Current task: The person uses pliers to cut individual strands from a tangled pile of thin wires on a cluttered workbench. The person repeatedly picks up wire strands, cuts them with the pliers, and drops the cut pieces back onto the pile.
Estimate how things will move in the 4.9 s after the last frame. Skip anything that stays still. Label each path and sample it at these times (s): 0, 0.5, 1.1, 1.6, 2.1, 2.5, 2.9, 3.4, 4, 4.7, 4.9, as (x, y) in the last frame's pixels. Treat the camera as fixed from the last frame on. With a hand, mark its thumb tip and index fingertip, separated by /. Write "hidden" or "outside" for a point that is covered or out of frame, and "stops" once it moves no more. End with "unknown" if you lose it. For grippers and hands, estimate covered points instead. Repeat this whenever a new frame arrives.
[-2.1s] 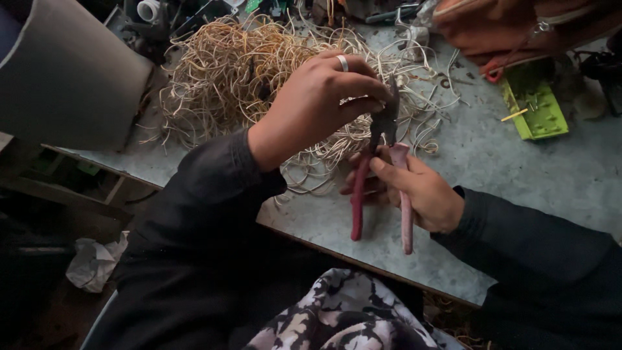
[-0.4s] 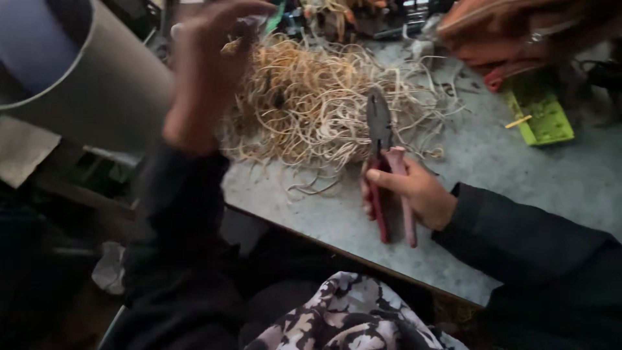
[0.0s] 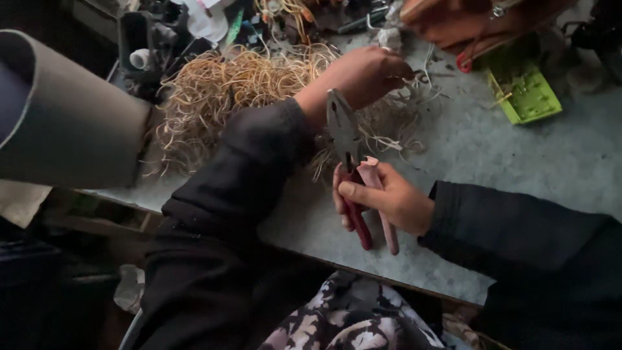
pliers with red and pink handles: (354, 167) (369, 163) (356, 170) (355, 166) (356, 166) (368, 162) (372, 165) (374, 156) (398, 147) (383, 119) (381, 121)
small wire piece with white connector: hidden hidden (325, 59) (341, 109) (338, 120) (344, 118) (344, 121) hidden hidden hidden hidden
left hand: (401, 80)/(410, 74) (383, 53)/(390, 43) (330, 70)/(330, 52) (341, 123)/(344, 103) (336, 131)/(342, 112) (343, 130)/(350, 114) (345, 135)/(351, 117) (330, 124)/(335, 108) (353, 109)/(357, 97) (345, 84)/(342, 59) (347, 86)/(346, 62)
right hand: (346, 186)/(341, 186) (358, 178)/(347, 182) (351, 180)/(332, 171) (350, 179)/(333, 170) (349, 180)/(330, 158) (358, 177)/(352, 181) (361, 175)/(350, 179) (359, 164)/(355, 172) (393, 149)/(391, 160) (384, 143)/(375, 136) (386, 152)/(376, 140)

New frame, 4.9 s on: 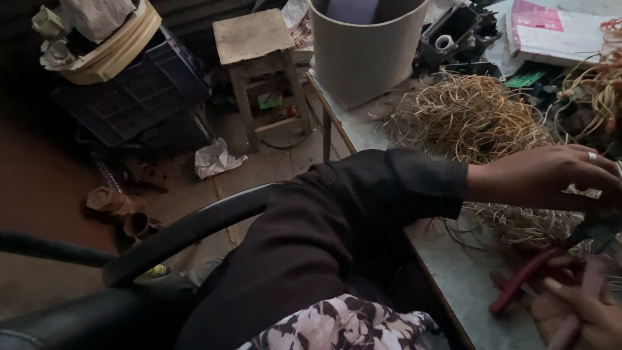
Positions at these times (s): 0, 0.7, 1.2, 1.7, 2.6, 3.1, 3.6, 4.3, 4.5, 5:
pliers with red and pink handles: (578, 255) (591, 248) (588, 252) (584, 252) (572, 266) (582, 264) (581, 266) (587, 263) (591, 263) (581, 261)
left hand: (596, 207)/outside (606, 205)/outside (605, 212)/outside (597, 215)/outside (605, 210)/outside (608, 214)/outside (609, 213)/outside (604, 212)/(604, 196) (604, 210)/(604, 193) (604, 211)/(615, 196)
right hand: (552, 279)/(550, 261) (578, 265)/(560, 254) (580, 262)/(568, 254) (598, 256)/(549, 253) (557, 263)/(556, 247) (559, 289)/(569, 251) (560, 291)/(570, 255) (572, 279)/(572, 252) (580, 276)/(587, 257) (571, 270)/(542, 261)

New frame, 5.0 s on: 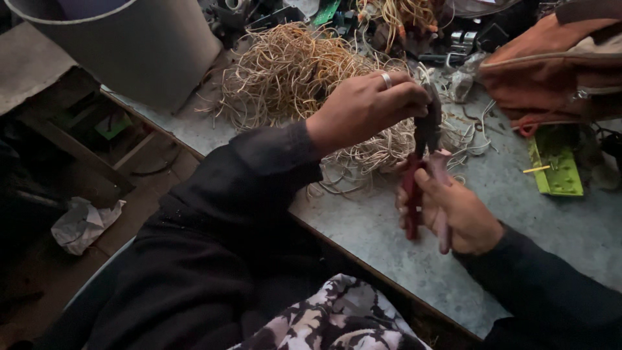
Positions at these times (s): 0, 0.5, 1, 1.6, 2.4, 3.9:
small wire piece with white connector: hidden hidden hidden (422, 107) hidden (410, 79)
left hand: (420, 113)/(421, 97) (426, 116)/(424, 100) (421, 104)/(416, 92) (420, 103)/(412, 97) (421, 116)/(408, 105) (404, 85)/(414, 64)
right hand: (422, 172)/(405, 174) (419, 178)/(409, 179) (422, 192)/(419, 159) (427, 199)/(423, 170) (421, 175)/(415, 169) (422, 185)/(409, 159)

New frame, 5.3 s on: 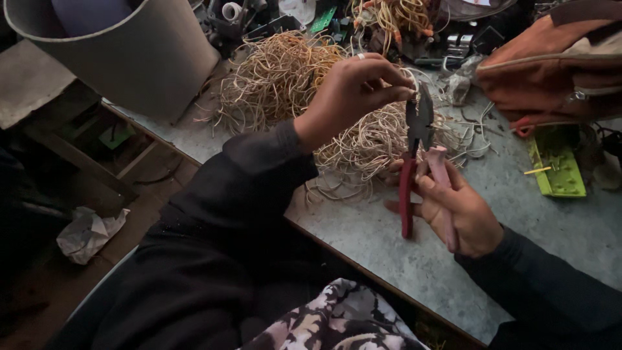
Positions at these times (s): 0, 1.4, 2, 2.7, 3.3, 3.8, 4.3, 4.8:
pliers with red and pink handles: (423, 159) (400, 169) (394, 175) (409, 171) (425, 159) (425, 157) (429, 155) (431, 153)
small wire piece: hidden hidden hidden hidden (419, 76) (419, 82) (421, 99) (424, 95)
left hand: (406, 96)/(405, 87) outside (411, 16)/(428, 4) (416, 61)/(429, 52) (413, 80)/(418, 69) (413, 83)/(421, 73) (411, 103)/(422, 92) (414, 102)/(421, 94)
right hand: (425, 179)/(413, 150) (407, 191)/(392, 169) (397, 195)/(386, 177) (414, 198)/(391, 167) (433, 176)/(409, 152) (429, 187)/(410, 148) (442, 194)/(412, 152) (448, 191)/(427, 172)

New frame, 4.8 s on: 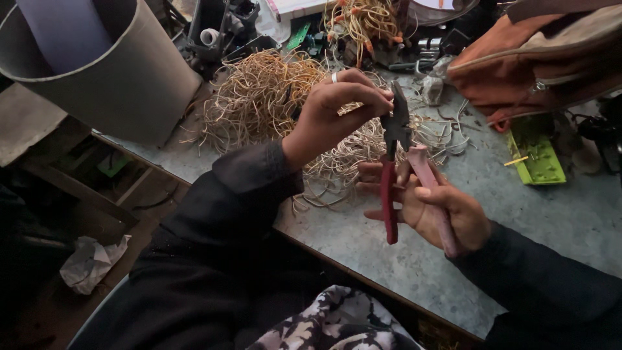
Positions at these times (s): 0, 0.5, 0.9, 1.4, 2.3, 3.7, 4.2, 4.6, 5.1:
pliers with red and pink handles: (402, 158) (405, 158) (404, 158) (402, 164) (403, 168) (372, 222) (366, 222) (364, 221) (360, 227)
tangled bunch of white wires: (371, 140) (371, 140) (371, 140) (371, 140) (371, 140) (339, 101) (344, 92) (338, 85) (330, 74)
small wire piece: (391, 105) (393, 106) (390, 118) (392, 116) hidden hidden hidden hidden hidden
left hand: (383, 112)/(387, 105) (387, 119)/(390, 109) (386, 123)/(388, 114) (385, 123)/(384, 118) (81, 54)/(75, 53) (334, 72)/(332, 71) (323, 83)/(320, 68) unknown
right hand: (422, 193)/(402, 176) (413, 191)/(391, 151) (407, 179)/(398, 149) (394, 181)/(389, 178) (394, 179)/(386, 171) (373, 241)/(351, 215) (372, 238)/(348, 215) (372, 239)/(351, 218) (369, 247)/(346, 229)

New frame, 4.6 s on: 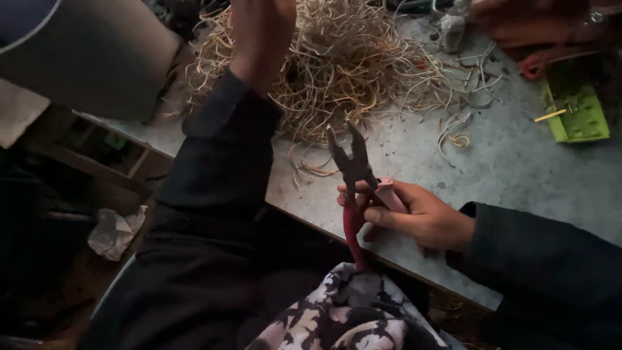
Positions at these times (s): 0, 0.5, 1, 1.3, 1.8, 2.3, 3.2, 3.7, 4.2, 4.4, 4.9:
pliers with red and pink handles: (365, 192) (361, 200) (358, 199) (361, 198) (369, 158) (386, 135) (392, 121) (392, 127) (389, 140) (397, 144) (389, 123)
tangled bunch of white wires: (334, 24) (321, 10) stops
loose white wire strands: (428, 87) (428, 101) (414, 108) (420, 107) hidden hidden hidden hidden (403, 73) (434, 87) hidden
right hand: (374, 213)/(351, 189) (370, 223)/(345, 202) (369, 220)/(345, 200) (370, 220)/(346, 202) (373, 182)/(351, 164) (385, 153)/(368, 140) (395, 145)/(384, 140) (392, 147)/(379, 130) (394, 160)/(377, 139) (399, 156)/(382, 132) (394, 133)/(384, 123)

